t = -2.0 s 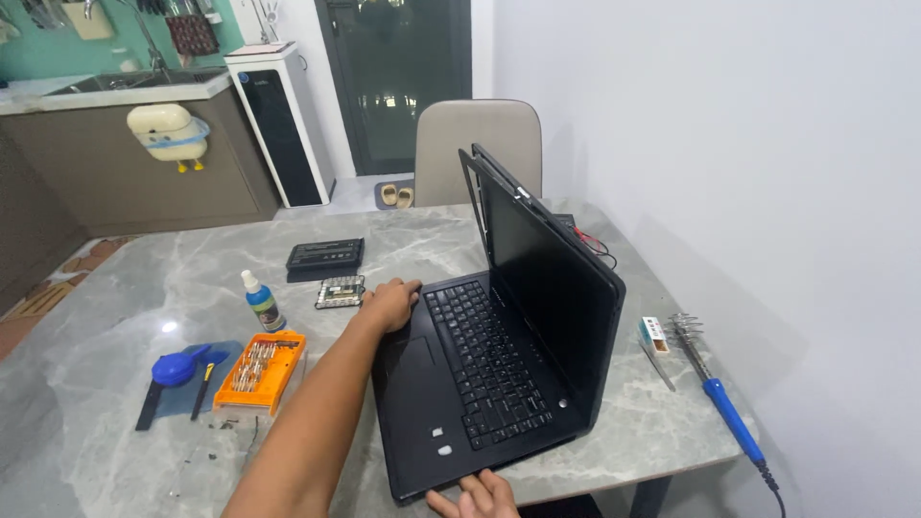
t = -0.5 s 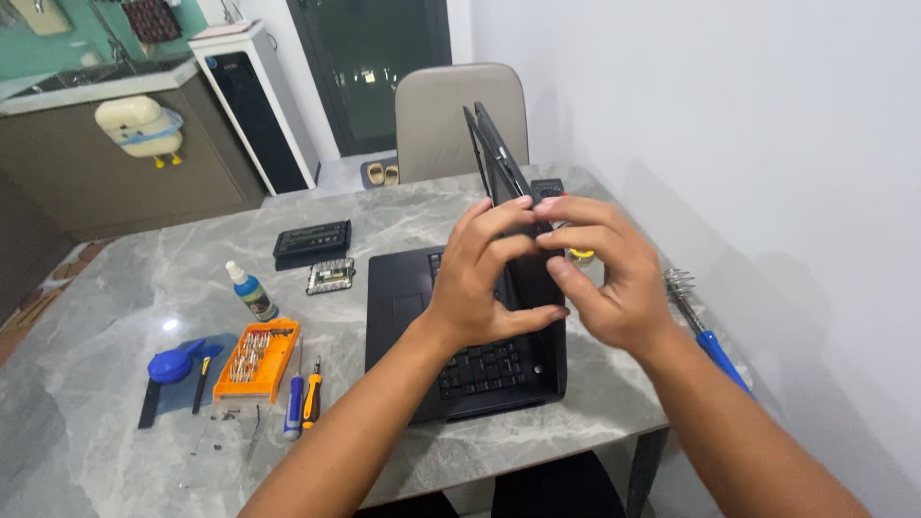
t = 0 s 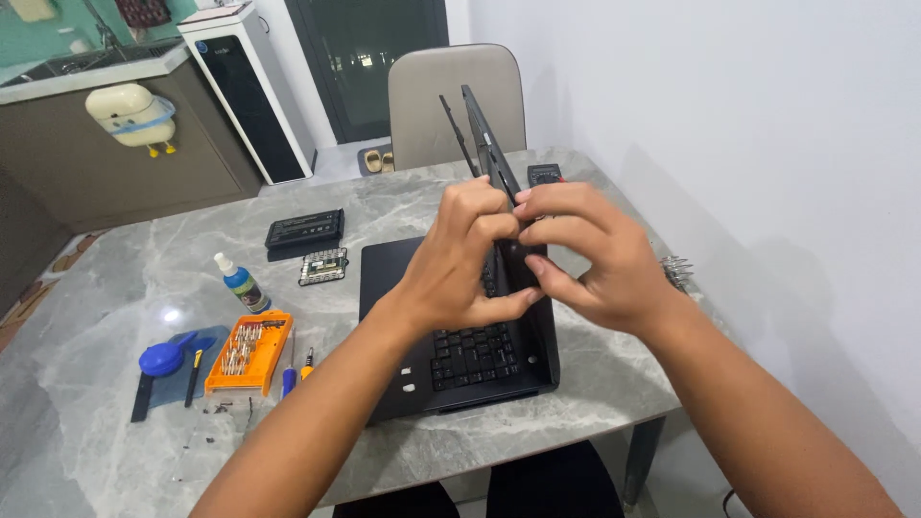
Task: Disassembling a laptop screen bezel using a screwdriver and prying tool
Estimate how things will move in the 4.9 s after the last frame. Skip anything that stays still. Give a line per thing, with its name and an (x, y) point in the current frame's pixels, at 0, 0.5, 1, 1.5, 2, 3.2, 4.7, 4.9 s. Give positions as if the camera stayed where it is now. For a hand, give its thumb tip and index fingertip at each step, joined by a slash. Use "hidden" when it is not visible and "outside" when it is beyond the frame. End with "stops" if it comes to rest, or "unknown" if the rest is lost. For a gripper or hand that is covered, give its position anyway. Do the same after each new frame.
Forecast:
black Dell laptop: (472, 328) (454, 326) (455, 326) (459, 325) (452, 316) (442, 311) (420, 287) (422, 287)
black plastic screen bezel: (491, 230) (475, 229) (477, 225) (481, 225) (483, 226) (483, 234) (466, 224) (464, 215)
left hand: (541, 291)/(519, 233) (526, 293)/(512, 246) (526, 290)/(513, 252) (528, 287)/(511, 255) (530, 290)/(522, 249) (534, 282)/(525, 236) (534, 301)/(521, 236) (513, 288)/(528, 250)
right hand: (524, 253)/(521, 235) (522, 251)/(512, 250) (527, 259)/(526, 281) (531, 271)/(525, 278) (551, 331)/(569, 317) (456, 362)/(537, 325) (321, 383)/(303, 377) (306, 384)/(289, 386)

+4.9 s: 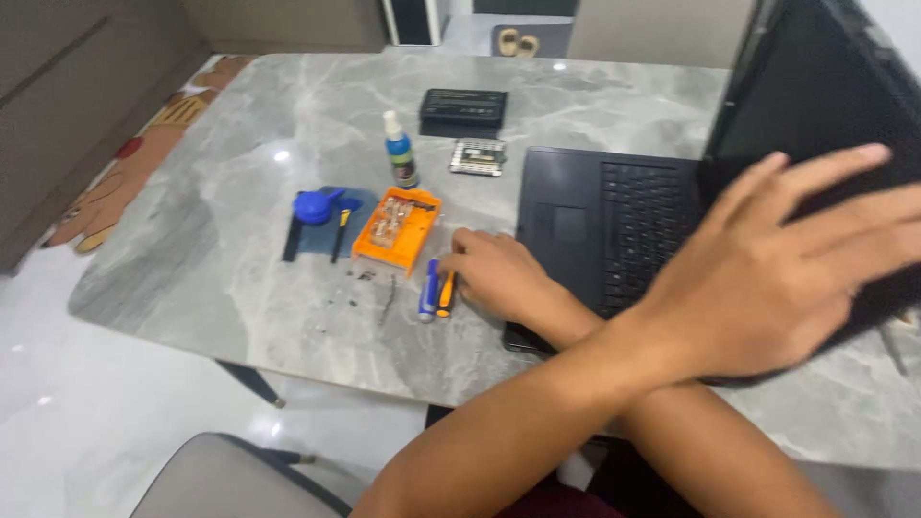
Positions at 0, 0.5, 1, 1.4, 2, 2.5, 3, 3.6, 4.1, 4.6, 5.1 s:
black Dell laptop: (676, 230) (690, 241) (762, 261) (772, 263) (799, 312) (775, 313) (754, 315) (795, 330) (778, 321) (786, 327) (807, 314)
orange and black screwdriver: (446, 291) (517, 229) (657, 275) (710, 332) outside outside outside outside outside outside outside
black plastic screen bezel: (806, 151) (804, 158) (872, 217) (890, 208) (918, 220) (907, 223) (876, 221) outside (909, 223) (916, 221) outside
left hand: (835, 278)/outside (810, 213)/outside (852, 138)/outside (797, 155)/outside outside outside (886, 292)/outside outside outside outside outside
right hand: (461, 284)/(441, 279) (509, 270)/(512, 248) (669, 269)/(660, 251) (722, 314)/(705, 308) outside outside outside outside outside outside outside

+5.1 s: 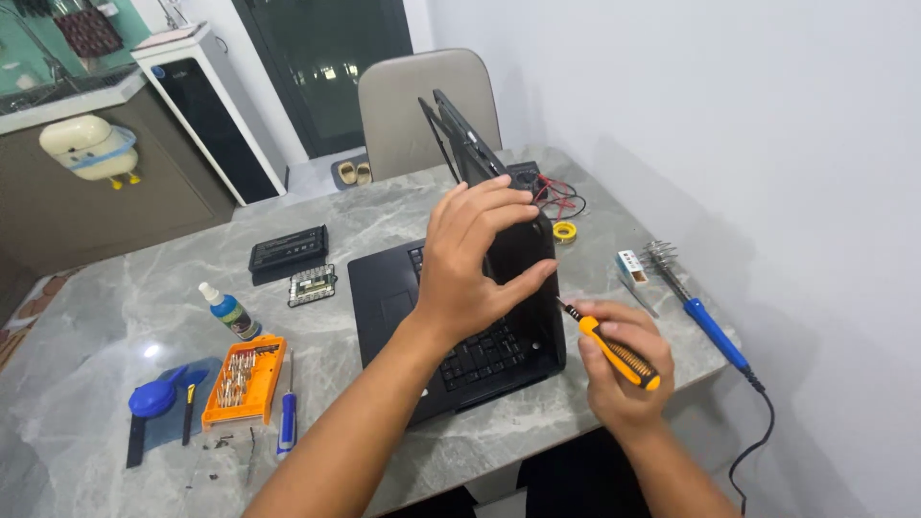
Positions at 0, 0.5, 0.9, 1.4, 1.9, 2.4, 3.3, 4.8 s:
black Dell laptop: (472, 324) (484, 312) (479, 313) (477, 312) (474, 320) (476, 314) (473, 319) (482, 290)
orange and black screwdriver: (612, 348) (598, 357) (604, 344) (599, 343) (569, 347) (617, 340) (592, 332) (591, 324)
left hand: (555, 259)/(533, 215) (553, 260)/(534, 209) (544, 260)/(520, 217) (543, 262)/(519, 222) (543, 252)/(521, 214) (544, 253)/(521, 215) (540, 255)/(516, 220) (550, 270)/(493, 213)
right hand: (583, 338)/(605, 329) (574, 349)/(585, 350) (576, 338)/(594, 338) (564, 329)/(585, 330) (544, 325)/(548, 326) (578, 323)/(591, 326) (555, 310)/(571, 314) (579, 341)/(590, 302)

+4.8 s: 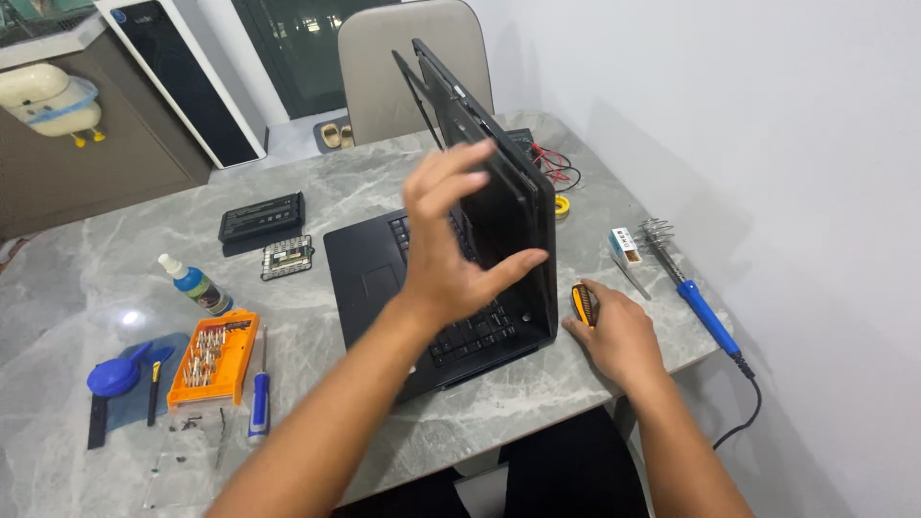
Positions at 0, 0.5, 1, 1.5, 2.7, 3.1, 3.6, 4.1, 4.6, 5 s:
black Dell laptop: (468, 273) (455, 276) (457, 270) (459, 271) (459, 269) (451, 262) (464, 260) stops
orange and black screwdriver: (584, 307) (568, 309) (568, 309) (568, 309) (568, 309) (568, 309) (576, 312) (528, 399) (316, 405) (219, 443)
black plastic screen bezel: (482, 201) (488, 193) (476, 198) (471, 199) (475, 200) (456, 206) (491, 202) stops
left hand: (546, 253)/(483, 185) (556, 313)/(531, 282) (549, 313)/(532, 295) (544, 325)/(533, 297) (434, 260)/(424, 231) (534, 298)/(521, 289) (494, 287)/(476, 251) (467, 416)/(463, 389) (307, 432)/(295, 424) (231, 457)/(219, 458)
right hand: (570, 323)/(583, 282) (558, 325)/(547, 271) (549, 316)/(542, 258) (555, 314)/(545, 266) (551, 314)/(555, 302) (555, 310)/(549, 277) (582, 329)/(586, 300) (548, 421)/(539, 393) (433, 404)/(430, 410) (423, 428)/(416, 436)

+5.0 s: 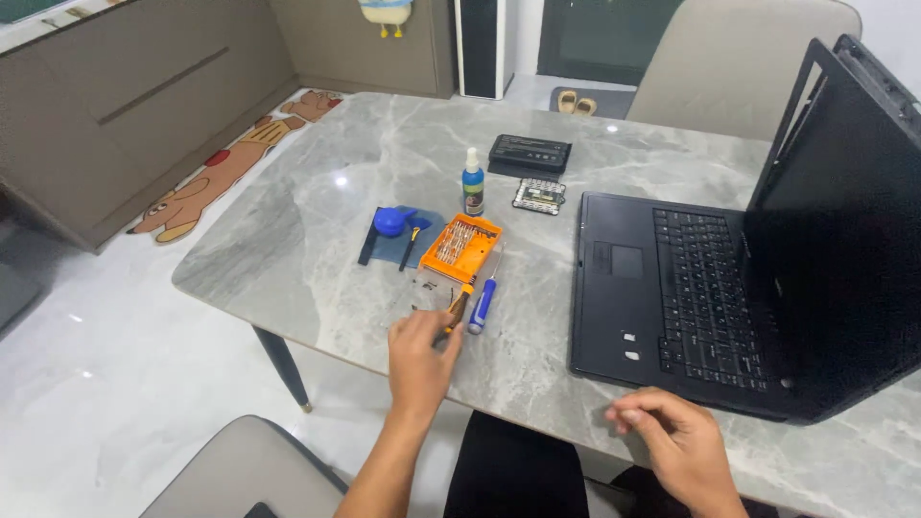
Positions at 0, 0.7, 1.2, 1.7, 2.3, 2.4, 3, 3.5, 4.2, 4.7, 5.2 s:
black Dell laptop: (734, 281) (734, 281) (734, 281) (749, 279) (750, 293) (760, 302) (757, 293) (718, 269) (699, 275) (696, 272) (692, 278)
black plastic screen bezel: (835, 237) (835, 237) (835, 237) (856, 233) (849, 235) (868, 244) (843, 207) (767, 167) (747, 180) (738, 169) (731, 156)
left hand: (459, 326)/(453, 321) (462, 336)/(459, 321) (477, 321)/(468, 295) (657, 208)/(647, 183) (648, 214)/(623, 206) (644, 222)/(618, 214) (602, 292)/(573, 274) (611, 321)/(577, 284) (568, 206)/(579, 212) (558, 211)/(572, 228) (573, 198)/(583, 209)
right hand: (627, 409)/(614, 411) (662, 386)/(654, 393) (778, 426)/(781, 434) (865, 401)/(891, 377) (877, 401)/(853, 383) (901, 408)/(887, 387) outside/(920, 330) (870, 240)/(841, 244) outside/(880, 216) (905, 210)/(894, 180) (871, 221)/(879, 225)

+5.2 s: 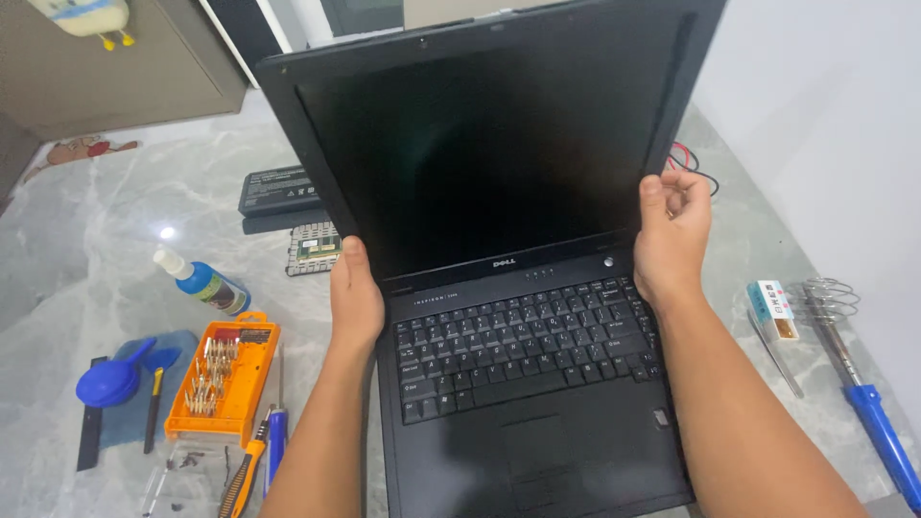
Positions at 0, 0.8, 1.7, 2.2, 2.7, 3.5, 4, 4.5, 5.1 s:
black plastic screen bezel: (494, 151) (476, 166) (478, 176) (474, 173) (477, 181) (477, 167) (474, 162) (474, 163) (481, 179)
left hand: (348, 252)/(375, 250) (364, 223)/(333, 196) (384, 243)/(349, 214) (377, 250)/(347, 224) (375, 255)/(352, 229) (378, 255)/(350, 224) (376, 254)/(344, 221) (375, 253)/(343, 221) (432, 269)/(402, 222)
right hand: (655, 177)/(664, 176) (606, 198)/(618, 177) (603, 208)/(619, 183) (603, 206)/(619, 182) (605, 208)/(620, 199) (609, 216)/(629, 200) (613, 215)/(631, 198) (610, 221)/(633, 192) (517, 272)/(516, 247)

